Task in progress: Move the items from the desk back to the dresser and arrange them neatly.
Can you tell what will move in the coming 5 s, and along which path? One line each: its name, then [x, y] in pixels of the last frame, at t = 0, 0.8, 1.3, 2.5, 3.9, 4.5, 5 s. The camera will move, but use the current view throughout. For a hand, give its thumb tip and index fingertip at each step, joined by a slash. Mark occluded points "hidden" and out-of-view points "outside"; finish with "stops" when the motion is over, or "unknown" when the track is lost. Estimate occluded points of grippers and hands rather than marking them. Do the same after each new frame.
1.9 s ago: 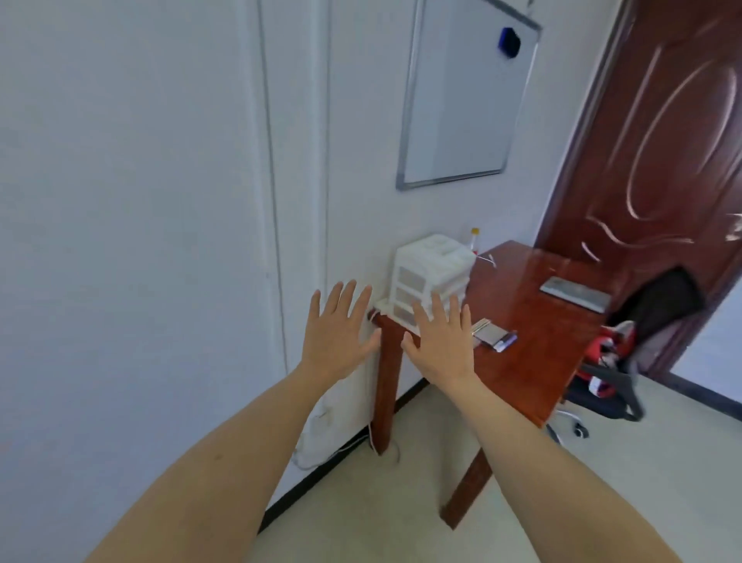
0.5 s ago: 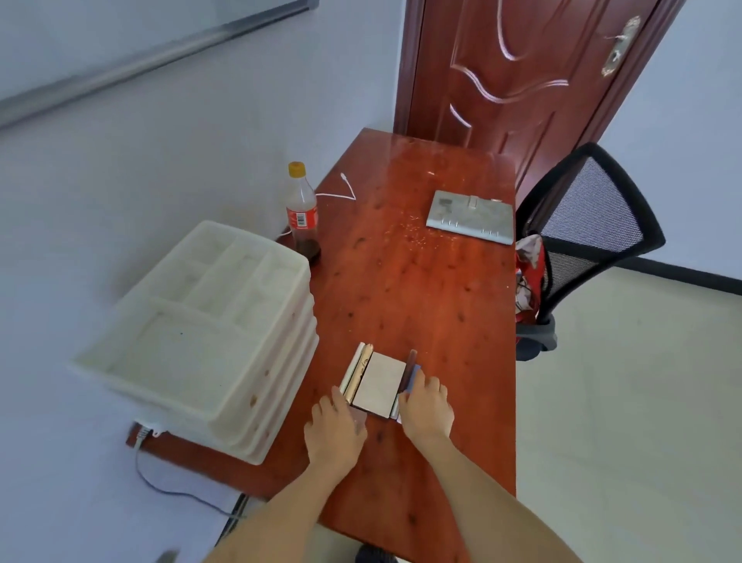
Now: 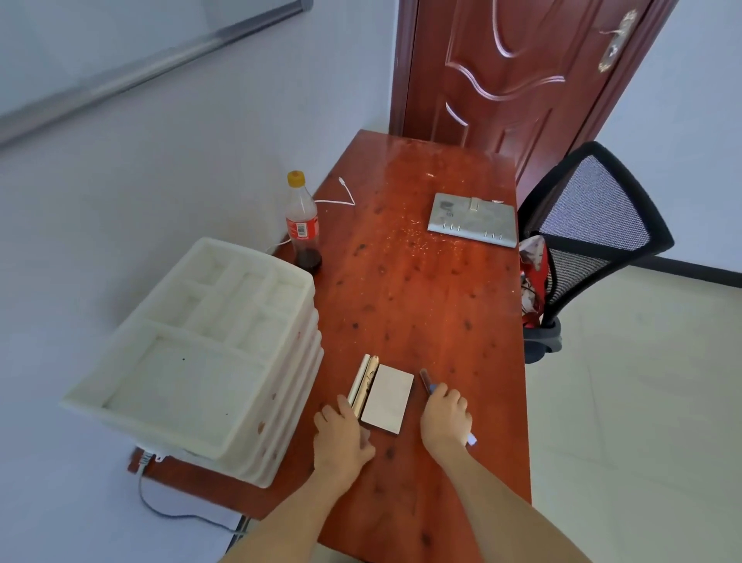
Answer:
small pink square compact: [363, 435] [362, 448] outside hidden hidden hidden hidden
blue and brown makeup pens: [434, 391] [411, 403] outside hidden hidden hidden hidden
left hand: [367, 436]/[339, 392] [367, 446]/[359, 440] outside unknown
right hand: [435, 405]/[441, 394] [411, 411]/[416, 401] outside unknown

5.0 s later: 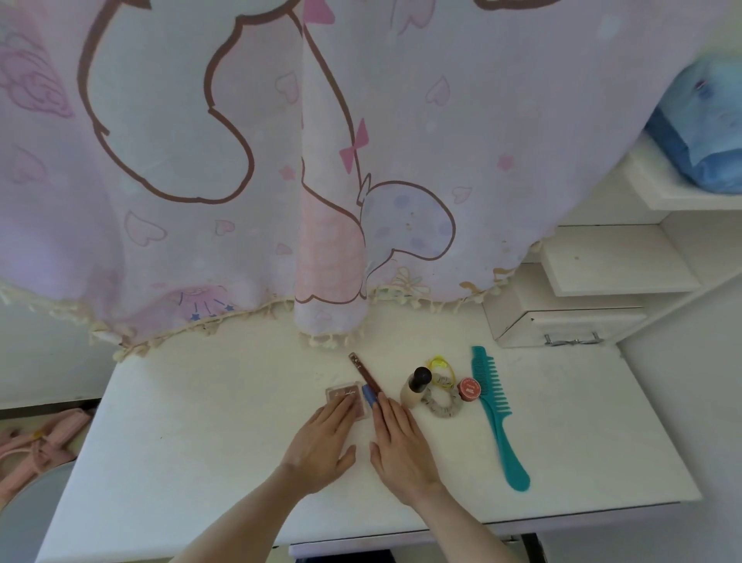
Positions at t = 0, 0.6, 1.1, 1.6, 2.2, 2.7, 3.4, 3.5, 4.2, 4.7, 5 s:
small pink square compact: [344, 400] [362, 393] stops
blue and brown makeup pens: [370, 391] [387, 392] stops
left hand: [355, 452]/[354, 416] [352, 454]/[366, 412] [416, 475]/[438, 428] unknown
right hand: [374, 446]/[380, 415] [387, 463]/[383, 434] [453, 512]/[469, 486] unknown

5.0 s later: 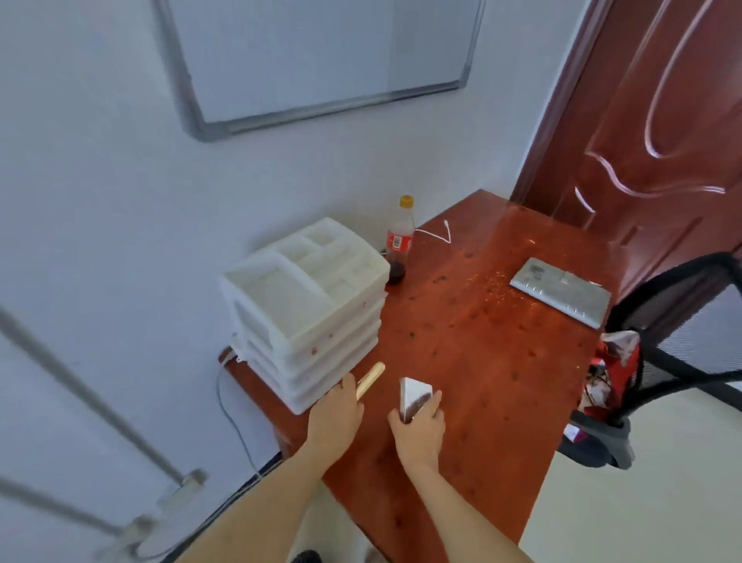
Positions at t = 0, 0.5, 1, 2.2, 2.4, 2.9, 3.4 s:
beige rectangular makeup palette: [415, 398] outside hidden hidden hidden hidden hidden
gold and white makeup pens: [368, 382] outside hidden hidden hidden hidden hidden
left hand: [359, 394]/[352, 378] outside unknown
right hand: [394, 411]/[442, 394] outside/[81, 558] unknown

